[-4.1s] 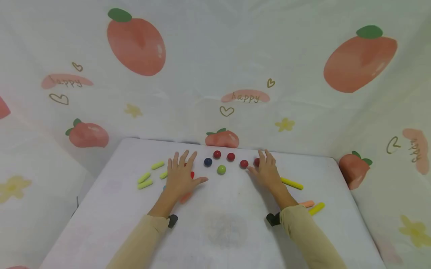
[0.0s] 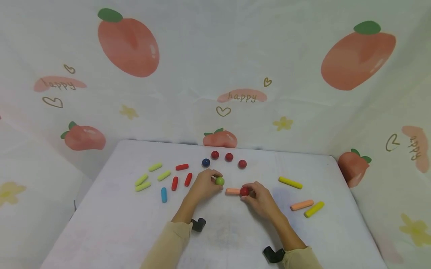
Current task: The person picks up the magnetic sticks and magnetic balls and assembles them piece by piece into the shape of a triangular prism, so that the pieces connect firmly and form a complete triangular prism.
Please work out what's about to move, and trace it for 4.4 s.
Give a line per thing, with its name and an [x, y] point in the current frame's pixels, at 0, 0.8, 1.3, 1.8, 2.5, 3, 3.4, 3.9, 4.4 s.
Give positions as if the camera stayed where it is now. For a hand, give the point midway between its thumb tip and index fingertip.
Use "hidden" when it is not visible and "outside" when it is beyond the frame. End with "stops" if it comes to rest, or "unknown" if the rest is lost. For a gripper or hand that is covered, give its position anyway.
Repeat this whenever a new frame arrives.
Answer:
red magnetic ball: [244, 192] [244, 192] [244, 192] [244, 192] [244, 192] [243, 193] [239, 192] [227, 193] [227, 194]
short peach magnetic stick: [233, 192] [233, 192] [233, 192] [233, 192] [233, 192] [233, 192] [228, 192] [216, 192] [216, 193]
green magnetic ball: [220, 182] [221, 190] [220, 191] [220, 191] [220, 191] [220, 191] [216, 192] [206, 190] [204, 191]
red magnetic stick: [188, 179] [188, 179] [189, 177] [194, 174] [223, 176] [225, 179] [221, 182] [210, 181] [210, 181]
left hand: [221, 184] [219, 189] [192, 175] [196, 174] [225, 175] [225, 178] [215, 180] [205, 191] [204, 192]
right hand: [241, 194] [240, 194] [240, 195] [240, 194] [240, 195] [239, 195] [235, 195] [222, 186] [204, 165]

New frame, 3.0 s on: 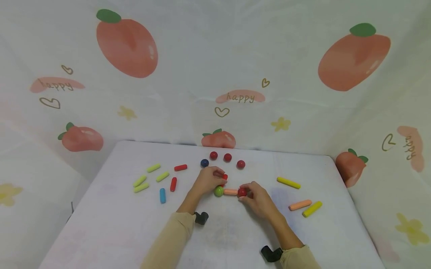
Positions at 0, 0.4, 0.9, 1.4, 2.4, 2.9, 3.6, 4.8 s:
red magnetic ball: [242, 193] [238, 193] [226, 193] [226, 195] [230, 199] [231, 203] [216, 192] [214, 189]
short peach magnetic stick: [230, 192] [227, 193] [215, 193] [215, 193] [219, 195] [222, 196] [220, 182] [221, 180]
green magnetic ball: [219, 191] [215, 192] [204, 190] [203, 192] [208, 191] [213, 187] [223, 173] [227, 172]
red magnetic stick: [224, 179] [219, 182] [208, 182] [208, 182] [214, 182] [222, 182] [232, 180] [232, 181]
dark blue magnetic ball: [204, 163] [204, 163] [204, 163] [204, 163] [226, 174] [232, 176] [240, 186] [239, 190]
left hand: [224, 178] [213, 180] [204, 192] [203, 193] [209, 191] [214, 188] [217, 195] [178, 180]
right hand: [238, 195] [233, 196] [221, 187] [202, 166] [223, 176] [230, 176] [237, 189] [236, 193]

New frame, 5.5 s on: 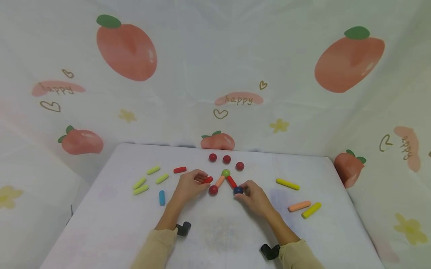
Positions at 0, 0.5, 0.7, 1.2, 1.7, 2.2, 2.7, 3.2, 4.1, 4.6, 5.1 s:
red magnetic stick: [206, 180] [228, 187] [228, 190] stops
red magnetic stick: [180, 170] [180, 170] [180, 170] [180, 170] [180, 170] [180, 170] [183, 169] [187, 171] [213, 185] [218, 188] [218, 188]
left hand: [208, 181] [227, 190] [227, 192] [216, 189] [213, 192] [214, 193] [186, 168] [185, 171] [214, 187] [207, 174] [211, 155]

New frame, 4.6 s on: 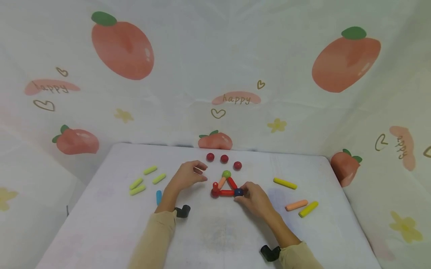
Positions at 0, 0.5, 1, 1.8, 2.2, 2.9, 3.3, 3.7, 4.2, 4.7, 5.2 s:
red magnetic ball: [215, 194] [215, 194] [215, 194] [215, 194] [215, 194] [212, 187] [214, 182] [220, 179] [221, 180] [224, 178] [227, 178]
short peach magnetic stick: [222, 183] [222, 183] [222, 183] [222, 183] [222, 183] [221, 182] [225, 183] [230, 185] stops
green magnetic ball: [226, 175] [226, 175] [226, 175] [226, 175] [226, 175] [230, 176] [236, 183] [240, 191] [240, 192] [239, 195] [238, 196]
red magnetic stick: [232, 184] [232, 184] [232, 184] [232, 184] [232, 184] [231, 186] [231, 192] [231, 196] [231, 197] [227, 197] [227, 196]
dark blue magnetic ball: [239, 193] [239, 193] [239, 193] [239, 193] [239, 193] [233, 198] [226, 203] [220, 202] [220, 202] [215, 198] [215, 197]
red magnetic stick: [227, 193] [227, 193] [227, 193] [227, 193] [227, 193] [223, 193] [219, 192] [220, 191] [220, 191] [220, 188] [221, 187]
red magnetic stick: [215, 188] [215, 188] [215, 188] [215, 188] [215, 188] [212, 182] [215, 178] [222, 175] [223, 175] [226, 173] [228, 173]
red magnetic ball: [210, 157] [210, 157] [211, 154] [216, 177] [216, 180] [213, 176] [216, 171] [224, 169] [224, 169] [228, 167] [230, 167]
light blue magnetic stick: [159, 197] [159, 197] [159, 197] [159, 197] [159, 197] [159, 197] [159, 197] [160, 196] [161, 195] [185, 180] [213, 187]
left hand: [205, 174] [208, 155] [211, 153] [215, 179] [216, 182] [212, 190] [211, 183] [184, 180] [162, 192] [185, 181] [215, 187]
right hand: [236, 197] [236, 197] [236, 197] [236, 197] [236, 197] [232, 192] [232, 185] [236, 193] [236, 193] [234, 198] [235, 199]

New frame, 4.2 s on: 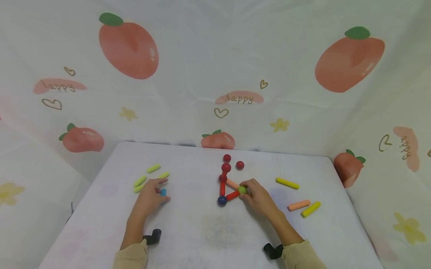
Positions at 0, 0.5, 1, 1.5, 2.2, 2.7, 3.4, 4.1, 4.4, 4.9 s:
red magnetic ball: [223, 179] [226, 177] [229, 177] [231, 177] [241, 176] [241, 176] [241, 176] [225, 177] [225, 177] [218, 177]
short peach magnetic stick: [232, 185] [233, 185] [234, 186] [237, 186] [246, 186] [246, 186] [246, 186] [235, 180] [236, 180] [228, 177]
green magnetic ball: [242, 191] [241, 194] [240, 195] [242, 196] [252, 196] [252, 196] [252, 196] [246, 184] [246, 184] [238, 173]
red magnetic stick: [233, 196] [229, 196] [229, 195] [231, 196] [241, 196] [241, 196] [241, 196] [239, 191] [240, 191] [237, 185]
dark blue magnetic ball: [222, 201] [217, 197] [217, 195] [219, 196] [228, 195] [228, 195] [228, 195] [229, 199] [230, 199] [235, 194]
red magnetic stick: [222, 190] [222, 187] [223, 185] [227, 183] [236, 184] [236, 184] [236, 184] [227, 187] stops
red magnetic stick: [225, 174] [228, 172] [231, 172] [233, 172] [243, 172] [243, 172] [243, 172] [227, 171] [227, 172] [218, 173]
red magnetic ball: [226, 168] [230, 166] [233, 166] [236, 167] [246, 167] [246, 167] [246, 167] [228, 165] [229, 165] [220, 167]
light blue magnetic stick: [164, 193] [188, 179] [216, 186] [221, 189] [231, 190] [231, 190] [231, 190] [231, 195] [231, 195] [236, 190]
red magnetic ball: [227, 158] [227, 158] [227, 158] [227, 158] [227, 158] [226, 157] [230, 180] [234, 187] [234, 187] [238, 182]
left hand: [165, 190] [187, 179] [217, 186] [220, 187] [226, 159] [224, 158] [229, 181] [219, 175] [221, 173] [218, 179]
right hand: [238, 193] [236, 197] [237, 198] [239, 200] [249, 200] [249, 200] [246, 199] [245, 185] [238, 199] [235, 198]

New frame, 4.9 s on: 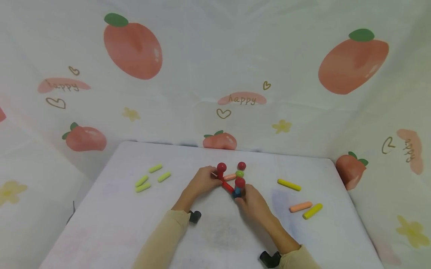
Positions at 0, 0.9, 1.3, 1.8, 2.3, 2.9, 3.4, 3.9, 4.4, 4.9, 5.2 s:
green magnetic ball: [240, 174] [230, 168] stops
red magnetic stick: [238, 186] [233, 176] stops
dark blue magnetic ball: [236, 195] [239, 187] stops
light blue magnetic stick: [238, 191] [240, 181] stops
red magnetic ball: [240, 182] [241, 173] stops
long yellow magnetic stick: [290, 185] [290, 185] [290, 185] [276, 177] [244, 156] [230, 170] [229, 175] [228, 176] [229, 178] stops
left hand: [220, 180] [217, 184] [217, 183] [217, 183] [217, 183] [217, 183] [217, 183] [217, 184] [217, 183] [213, 180] [180, 171]
right hand: [236, 199] [266, 175] [280, 179] [277, 180] [241, 158] [226, 173] [228, 178] [226, 178] [234, 175] [238, 186] [239, 187]

